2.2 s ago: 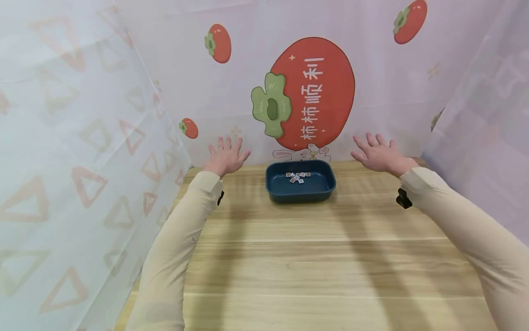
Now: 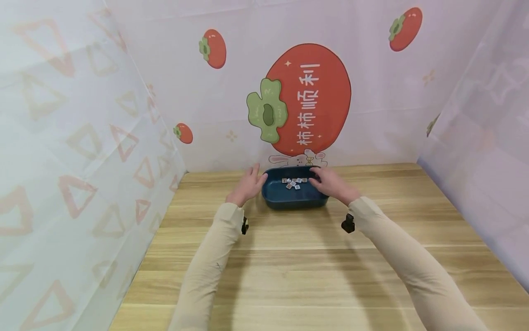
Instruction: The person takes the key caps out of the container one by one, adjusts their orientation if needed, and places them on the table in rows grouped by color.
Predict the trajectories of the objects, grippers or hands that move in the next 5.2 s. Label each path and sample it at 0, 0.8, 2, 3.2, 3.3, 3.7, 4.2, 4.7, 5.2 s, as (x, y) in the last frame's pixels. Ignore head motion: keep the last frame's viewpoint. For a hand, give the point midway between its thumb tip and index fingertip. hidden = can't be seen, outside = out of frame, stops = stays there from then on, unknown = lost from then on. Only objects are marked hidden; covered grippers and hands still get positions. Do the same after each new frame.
left hand: (263, 169) (267, 173) (271, 174) stops
right hand: (310, 176) (301, 185) (295, 188) (300, 181) (301, 180) (299, 181) (300, 185) (299, 188) (298, 197)

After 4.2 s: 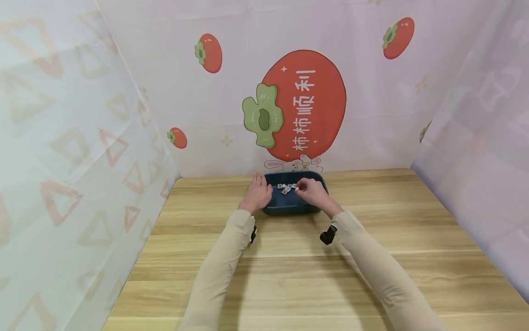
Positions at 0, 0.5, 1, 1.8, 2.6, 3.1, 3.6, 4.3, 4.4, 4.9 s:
white key cap: (298, 188) (296, 193) (295, 200) (291, 212) (287, 227) (283, 234) stops
right hand: (296, 190) (294, 193) (294, 202) (290, 215) (287, 229) (284, 237) (284, 240) (286, 231) (286, 228) (285, 216)

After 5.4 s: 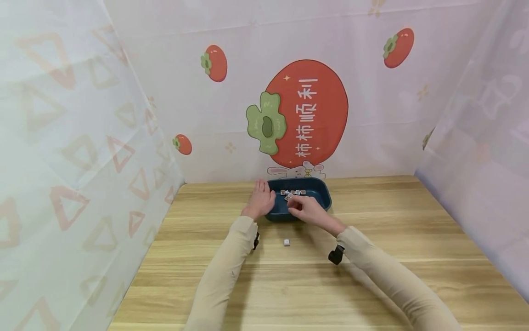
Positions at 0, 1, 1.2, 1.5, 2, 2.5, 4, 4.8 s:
right hand: (288, 210) (292, 200) (292, 199) (291, 198) (291, 197) (290, 196) (295, 197) (296, 194)

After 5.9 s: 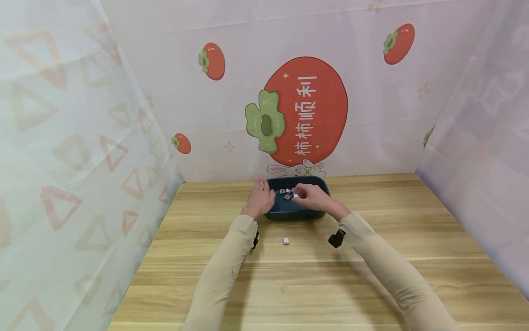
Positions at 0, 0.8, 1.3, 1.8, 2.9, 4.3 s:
white key cap: (296, 195) (300, 205) (298, 218) (297, 230) (296, 241) (296, 241)
right hand: (293, 199) (299, 210) (298, 221) (296, 234) (295, 244) (295, 216)

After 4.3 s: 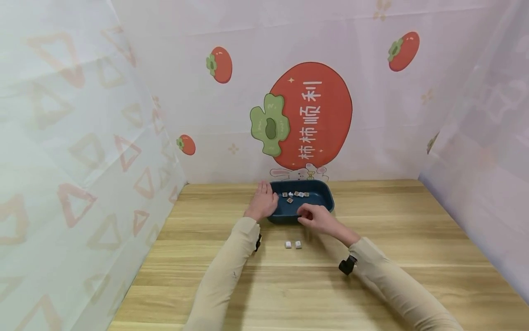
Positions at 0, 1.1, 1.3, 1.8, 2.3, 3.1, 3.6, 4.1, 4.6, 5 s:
right hand: (298, 219) (299, 202) (299, 200) (301, 199) stops

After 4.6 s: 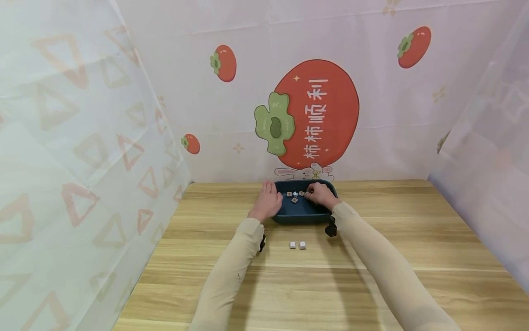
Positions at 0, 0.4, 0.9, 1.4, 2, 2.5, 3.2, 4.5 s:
white key cap: (307, 194) (307, 194) (307, 194) (311, 198) (313, 204) (316, 212) (315, 223) (313, 245)
right hand: (307, 196) (306, 195) (305, 196) (309, 199) (312, 208) (315, 214) (315, 228) (314, 248)

